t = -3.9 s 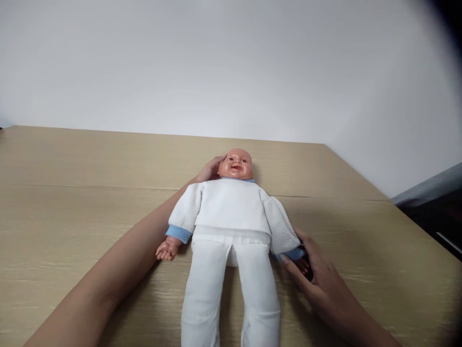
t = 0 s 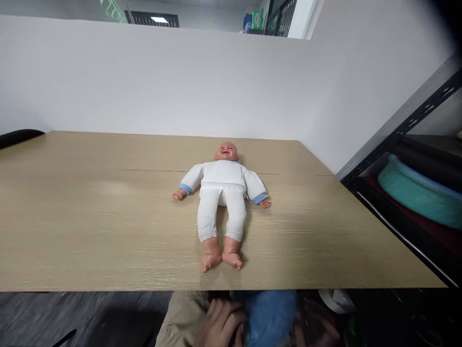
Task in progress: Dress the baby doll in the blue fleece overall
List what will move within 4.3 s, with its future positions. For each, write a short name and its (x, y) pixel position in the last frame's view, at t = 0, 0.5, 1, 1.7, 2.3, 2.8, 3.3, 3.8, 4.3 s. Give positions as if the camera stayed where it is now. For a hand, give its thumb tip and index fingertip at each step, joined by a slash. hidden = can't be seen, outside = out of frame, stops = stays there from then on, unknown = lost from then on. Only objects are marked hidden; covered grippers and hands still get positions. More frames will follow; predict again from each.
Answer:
blue fleece overall: (269, 317) (267, 319) (264, 340) (229, 206) (231, 170) (229, 173) (232, 179) (230, 181) (228, 178)
left hand: (242, 333)/(248, 327) (258, 324)/(255, 293) outside (249, 159)/(238, 153) (216, 105)/(217, 119) (199, 115)/(194, 131) (229, 141)/(221, 151) (231, 139)/(224, 142) (226, 129)/(221, 140)

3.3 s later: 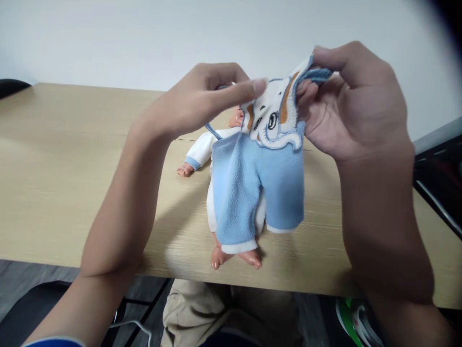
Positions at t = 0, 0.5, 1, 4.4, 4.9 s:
blue fleece overall: (261, 159) (257, 161) (260, 160) (268, 164) (248, 231)
left hand: (272, 85)/(247, 109) (288, 72)/(262, 89) (279, 45)/(255, 84) (228, 200)/(214, 188) (231, 236)/(227, 221)
right hand: (309, 52)/(311, 61) (311, 89)/(333, 59) (260, 139)/(262, 121) (304, 268)/(278, 214) (254, 246)/(239, 231)

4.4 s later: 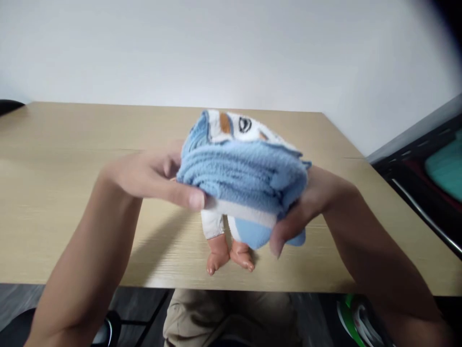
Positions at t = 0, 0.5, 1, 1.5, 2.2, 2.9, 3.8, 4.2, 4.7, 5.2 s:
blue fleece overall: (244, 173) (236, 235) (231, 223) (232, 205) (230, 242) (229, 226) (240, 212) (246, 216) stops
left hand: (210, 206)/(200, 197) (221, 239)/(217, 226) (214, 211)/(213, 204) (216, 199)/(212, 198) (209, 239)/(206, 236) (205, 222)/(207, 211) (219, 195)/(221, 171) (257, 203)/(253, 196) (252, 211)/(252, 201) (253, 202)/(250, 196)
right hand: (275, 259)/(256, 216) (241, 247)/(227, 235) (230, 210)/(238, 213) (233, 190)/(243, 193) (226, 236)/(235, 231) (227, 234)/(225, 215) (257, 205)/(248, 189) (260, 209)/(251, 195) (269, 199)/(255, 193) (262, 231)/(258, 223)

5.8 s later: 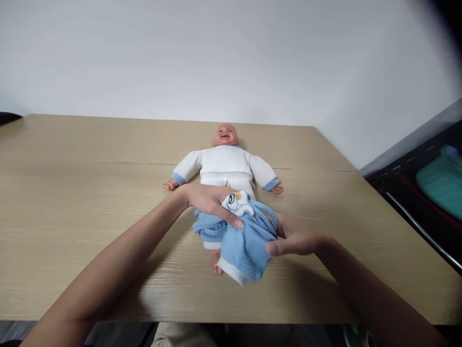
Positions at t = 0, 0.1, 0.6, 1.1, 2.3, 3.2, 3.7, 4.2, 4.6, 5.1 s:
blue fleece overall: (243, 235) (243, 238) (242, 231) (242, 221) (244, 219) (244, 219) (249, 251) (257, 256) (255, 252) (250, 251)
left hand: (243, 230)/(242, 227) (241, 233)/(240, 229) (240, 225)/(244, 221) (225, 246)/(241, 232) (252, 224)/(248, 225) (255, 217)/(252, 218) (247, 249)/(254, 240) (246, 251)/(250, 235) (251, 244)/(245, 227) (237, 255)/(243, 226)
right hand: (266, 252)/(247, 236) (263, 249)/(248, 233) (264, 230)/(250, 228) (272, 225)/(256, 228) (269, 234)/(253, 229) (256, 209)/(261, 212) (247, 259)/(250, 242) (270, 265)/(270, 250) (265, 255)/(261, 244) (257, 256)/(263, 241)

